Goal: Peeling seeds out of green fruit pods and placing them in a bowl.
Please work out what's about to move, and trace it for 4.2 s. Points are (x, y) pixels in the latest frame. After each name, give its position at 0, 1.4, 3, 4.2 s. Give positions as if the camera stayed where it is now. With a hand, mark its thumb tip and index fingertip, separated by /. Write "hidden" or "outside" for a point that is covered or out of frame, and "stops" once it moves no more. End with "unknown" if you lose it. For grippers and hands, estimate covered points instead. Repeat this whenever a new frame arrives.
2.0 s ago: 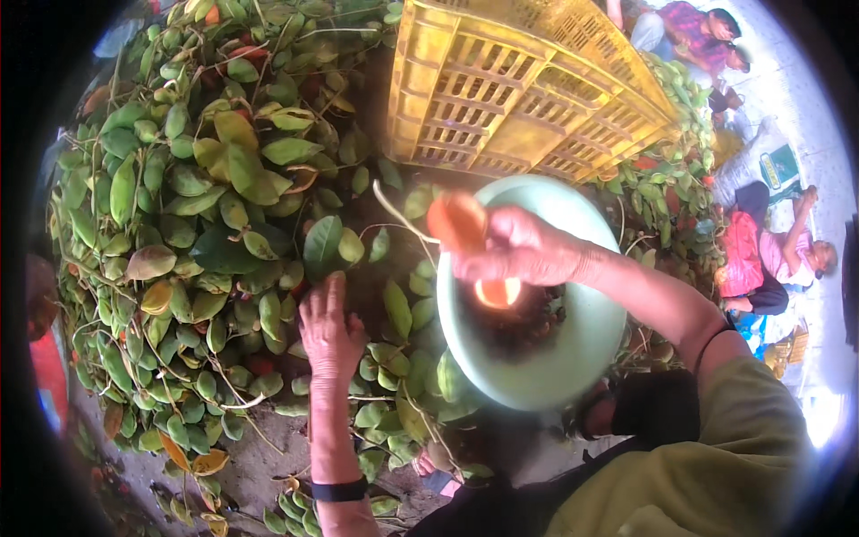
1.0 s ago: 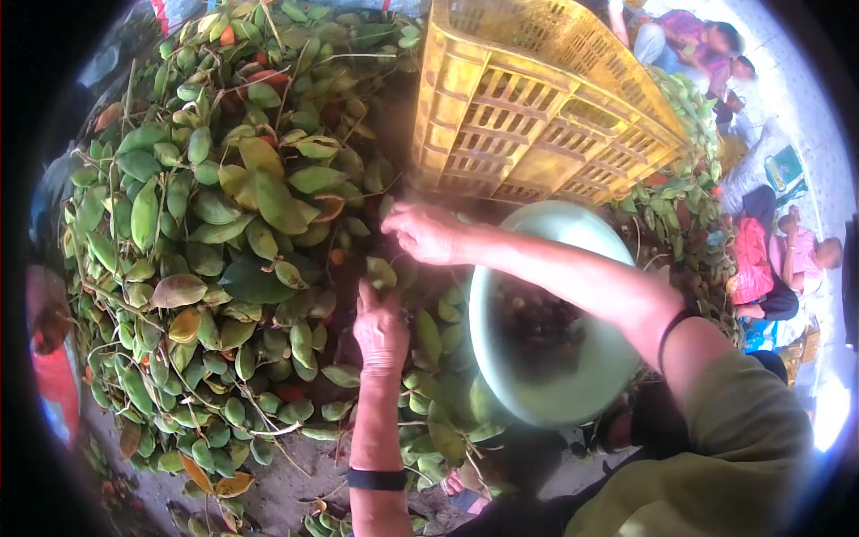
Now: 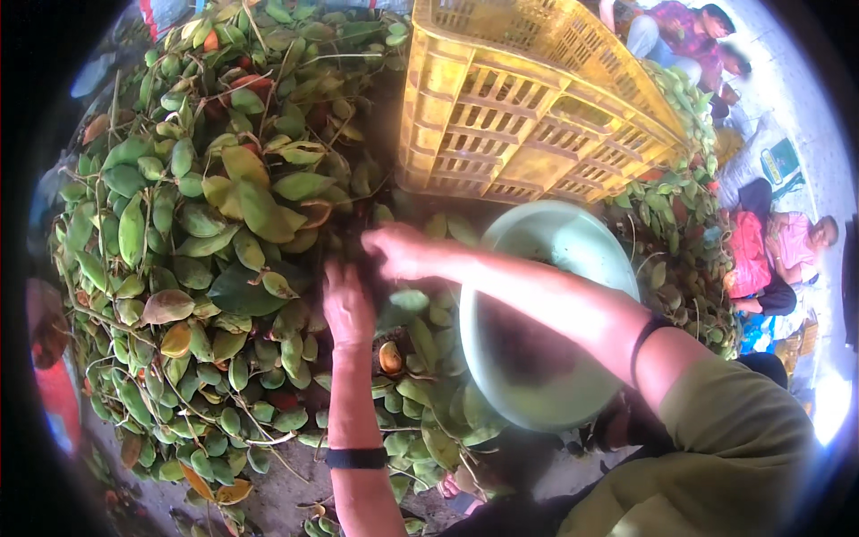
left hand: (360, 284)/(353, 265) (371, 337)/(368, 322) (369, 317)/(355, 289) (404, 386)/(405, 358)
right hand: (386, 272)/(375, 254) (383, 264)/(362, 258) outside (320, 345)/(295, 336)

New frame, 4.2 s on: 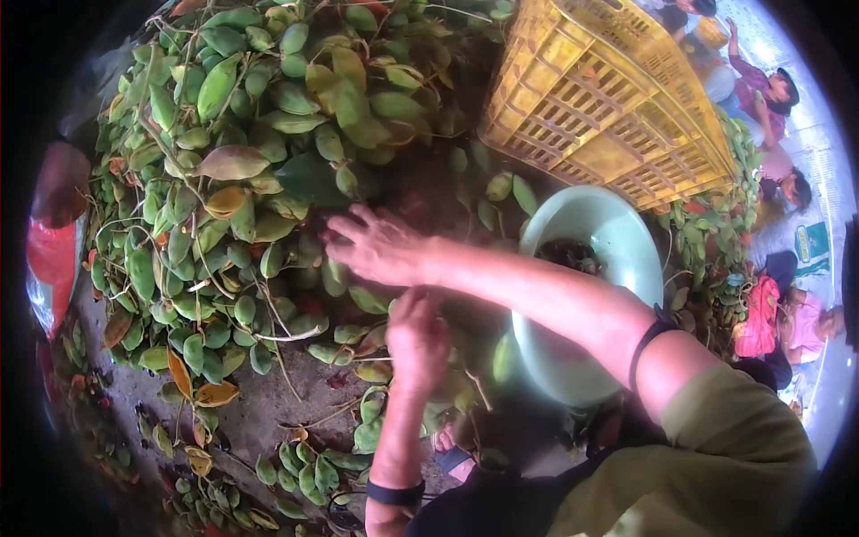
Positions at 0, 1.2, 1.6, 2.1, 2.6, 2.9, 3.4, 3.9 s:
green fruit pod: hidden (479, 275) (587, 286) (587, 281) (587, 277) (587, 274) (716, 149) hidden
left hand: (430, 324)/(438, 295) (482, 297)/(472, 288) (593, 291)/(580, 270) (594, 289)/(587, 268) (583, 279)/(582, 264) (576, 275)/(574, 261) (599, 294)/(586, 270) (380, 310)/(371, 280)
right hand: (355, 267)/(333, 251) (487, 294)/(487, 293) (583, 270)/(592, 272) (602, 269)/(592, 266) (593, 279)/(590, 269) (611, 270)/(605, 257) (742, 163)/(736, 143) (413, 227)/(390, 220)

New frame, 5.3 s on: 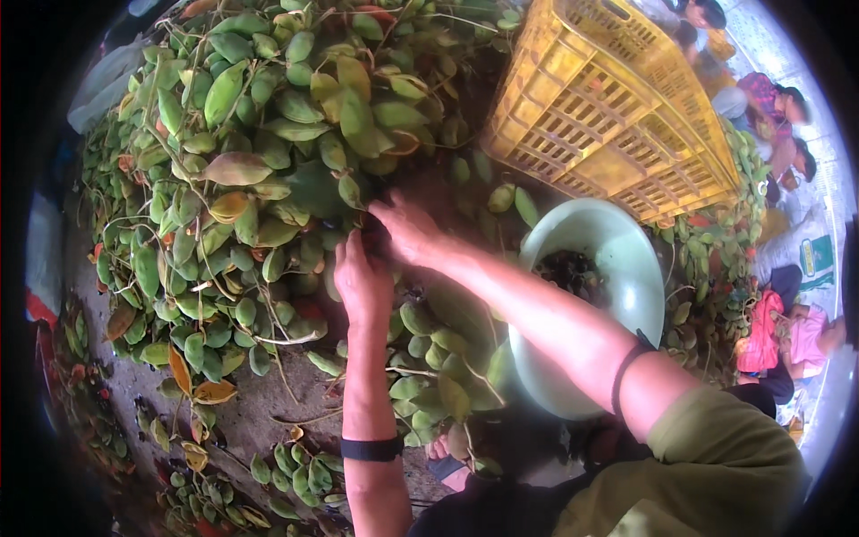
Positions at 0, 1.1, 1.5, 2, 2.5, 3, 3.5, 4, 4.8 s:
small yellowish-orange pod: hidden hidden hidden (409, 264) (420, 272) hidden hidden hidden (420, 294)
left hand: (372, 255)/(358, 230) (388, 245)/(387, 246) (397, 272)/(389, 255) (393, 268)/(401, 266) (424, 282)/(417, 267) (431, 280)/(419, 272) (431, 289)/(419, 274) (435, 289)/(428, 276) (385, 295)/(391, 293)
right hand: (394, 239)/(372, 210) (628, 22)/(628, 10) (414, 222)/(394, 213) (421, 269)/(417, 257) (421, 271)/(428, 268) (418, 272)/(421, 275) (422, 271)/(423, 276) (424, 257)/(422, 268) (422, 279)/(419, 283)

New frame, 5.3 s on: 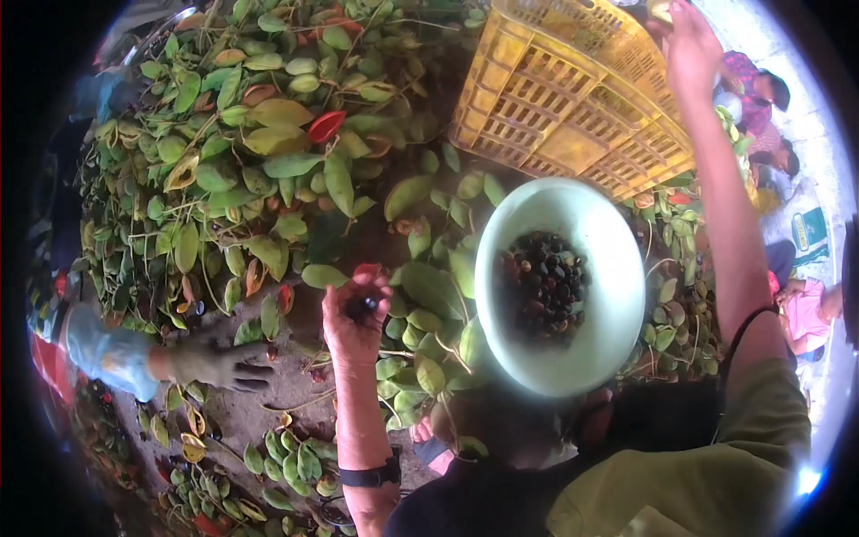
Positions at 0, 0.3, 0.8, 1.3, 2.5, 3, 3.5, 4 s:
green fruit pod: hidden hidden hidden hidden hidden (389, 258) (527, 242) (570, 270)
left hand: (329, 285)/(365, 277) (364, 288)/(361, 270) (418, 289)/(397, 254) (309, 289)/(282, 281) (421, 286)/(404, 266) (397, 258)/(394, 252) (540, 244)/(529, 236) (574, 274)/(568, 260)
right hand: (669, 7)/(659, 1) (470, 191)/(454, 200) (532, 121)/(525, 116) (430, 149)/(422, 138) (379, 274)/(401, 269) (389, 244)/(389, 228) (541, 238)/(540, 225) (573, 268)/(575, 252)

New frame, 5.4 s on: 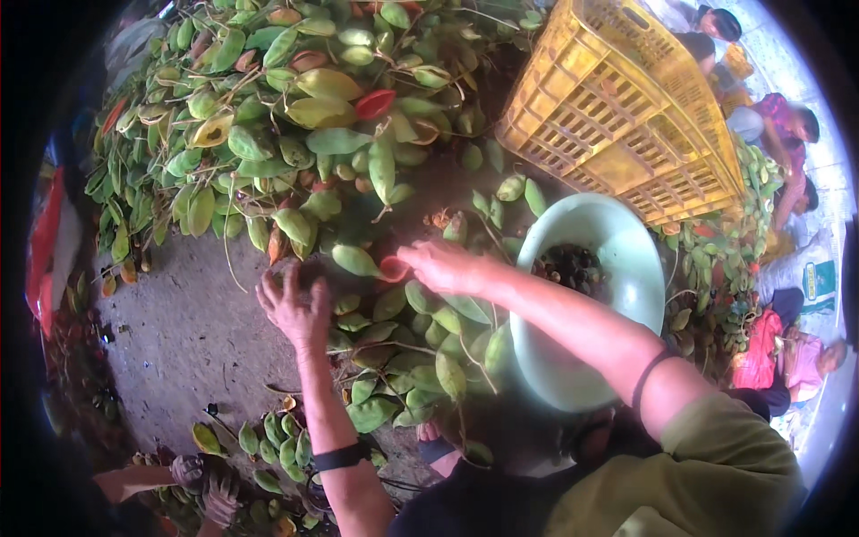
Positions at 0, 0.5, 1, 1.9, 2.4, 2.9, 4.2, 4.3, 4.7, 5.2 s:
open red pod husk: (393, 268) (392, 264) hidden hidden (424, 249) stops
left hand: (311, 279)/(290, 264) (316, 359)/(296, 345) (368, 398)/(350, 389) (316, 377)/(313, 368) (305, 349)/(300, 342) (275, 286)/(261, 276) (379, 265)/(355, 243) (376, 268)/(354, 245) (318, 260)/(294, 250) (290, 193)/(257, 200)
right hand: (419, 268)/(406, 262) (414, 269)/(413, 258) (389, 285)/(386, 284) (386, 287)/(400, 282) (692, 65)/(696, 53) (447, 179)/(441, 149) (595, 113)/(596, 104) (635, 91)/(635, 82) (611, 86)/(599, 79) (341, 176)/(365, 141)

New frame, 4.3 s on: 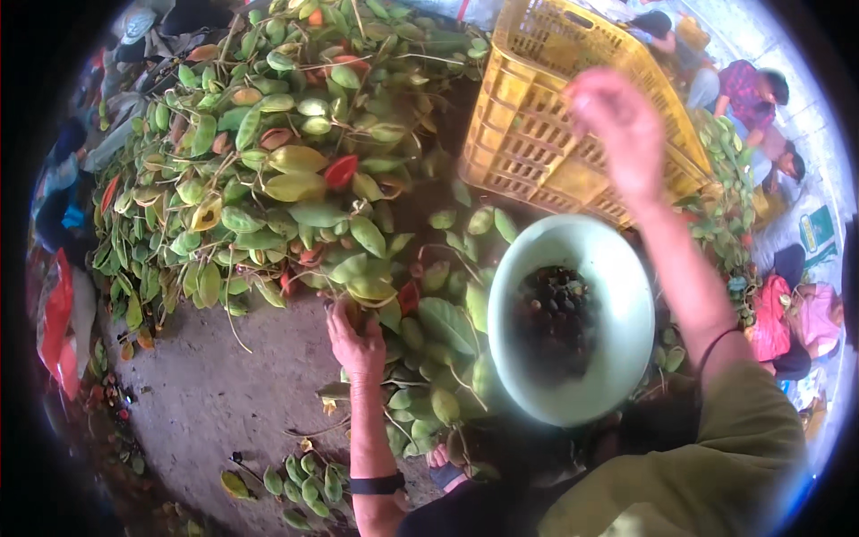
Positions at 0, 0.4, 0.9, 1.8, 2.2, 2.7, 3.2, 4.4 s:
twig with orange and green pods: hidden hidden hidden (383, 314) (371, 316) (398, 304) (395, 328) (391, 323)
left hand: (370, 315)/(346, 297) (316, 314)/(294, 308) (283, 257)/(255, 264) (349, 298)/(327, 287) (311, 267)/(303, 258) (357, 273)/(350, 264) (282, 325)/(267, 318) (346, 285)/(353, 293)
right hand: (568, 107)/(567, 98) (543, 110)/(534, 104) (324, 237)/(342, 200) (432, 342)/(426, 295) (342, 268)/(354, 224) (388, 269)/(389, 247) (439, 309)/(427, 281) (377, 286)/(379, 262)

